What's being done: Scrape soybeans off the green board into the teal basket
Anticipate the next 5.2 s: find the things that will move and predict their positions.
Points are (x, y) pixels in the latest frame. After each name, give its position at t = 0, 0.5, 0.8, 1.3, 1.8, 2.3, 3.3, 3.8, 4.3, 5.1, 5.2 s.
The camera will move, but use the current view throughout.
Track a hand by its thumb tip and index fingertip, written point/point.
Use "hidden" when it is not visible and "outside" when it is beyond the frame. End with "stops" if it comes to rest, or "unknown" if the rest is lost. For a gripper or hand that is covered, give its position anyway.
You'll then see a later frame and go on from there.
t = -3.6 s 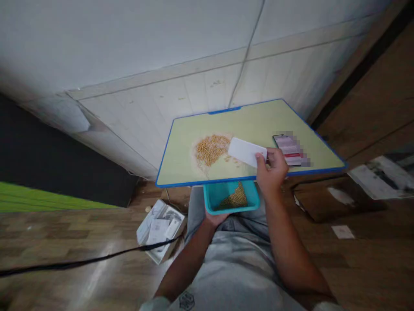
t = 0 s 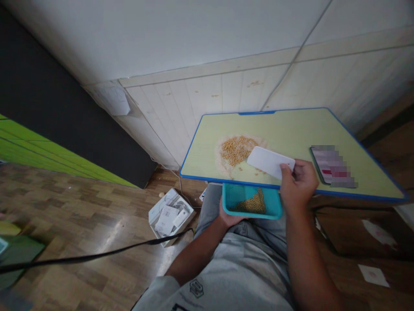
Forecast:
white plastic scraper card: (270, 162) (271, 163) (270, 163) (268, 165) (268, 169) (270, 170) (266, 168) (275, 163) (265, 165) (285, 159) (283, 161)
right hand: (280, 163)/(286, 165) (282, 162)/(288, 166) (281, 163)/(287, 166) (281, 163)/(285, 167) (281, 165)/(285, 167) (283, 164)/(286, 166) (277, 166)/(282, 169) (286, 164)/(292, 169) (275, 167)/(281, 172) (295, 164)/(302, 168) (294, 164)/(301, 168)

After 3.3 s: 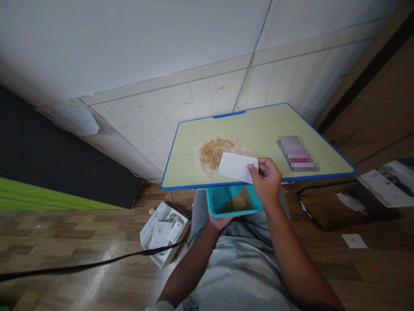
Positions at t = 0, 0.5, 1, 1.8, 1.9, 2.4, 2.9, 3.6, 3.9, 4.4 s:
white plastic scraper card: (238, 168) (246, 162) (237, 165) (254, 157) (252, 159) (247, 157) (242, 159) (236, 162) (234, 164) (232, 165)
right hand: (247, 165)/(253, 167) (255, 161)/(261, 165) (246, 165)/(252, 170) (262, 160)/(268, 163) (261, 160)/(268, 162) (256, 159)/(260, 161) (250, 160)/(254, 162) (245, 161)/(250, 163) (243, 162)/(249, 164) (241, 163)/(247, 164)

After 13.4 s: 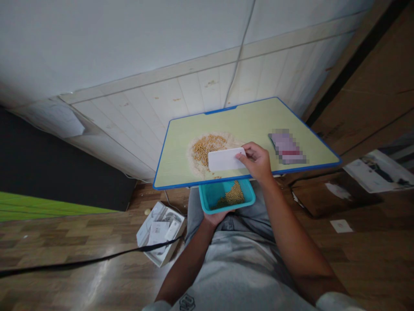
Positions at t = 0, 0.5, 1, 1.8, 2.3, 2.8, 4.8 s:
white plastic scraper card: (226, 159) (228, 164) (227, 163) (224, 163) (224, 165) (236, 161) (224, 159)
right hand: (232, 155)/(240, 155) (233, 158)/(243, 158) (235, 158)/(244, 159) (230, 159)/(242, 158) (229, 164)/(241, 168) (242, 160)/(252, 165) (232, 157)/(242, 159)

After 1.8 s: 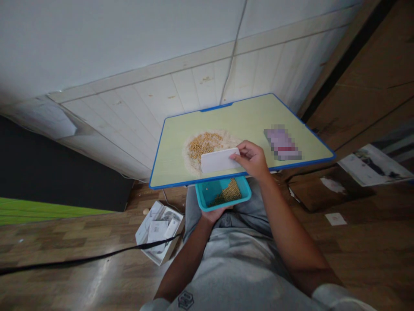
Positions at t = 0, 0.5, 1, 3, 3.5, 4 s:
white plastic scraper card: (220, 161) (220, 163) (232, 158) (220, 157) (222, 165) (221, 166)
right hand: (226, 157)/(238, 155) (225, 161)/(238, 165) (238, 157)/(248, 162) (228, 154)/(238, 157) (228, 160)/(240, 162) (227, 161)/(240, 163)

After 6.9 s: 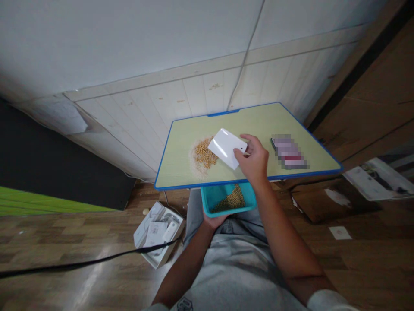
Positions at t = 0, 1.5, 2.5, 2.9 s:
white plastic scraper card: (228, 149) (232, 138) (239, 144) (245, 150)
right hand: (235, 151)/(238, 137) (237, 141)/(235, 132) (245, 147)/(246, 136) (253, 149)/(257, 146)

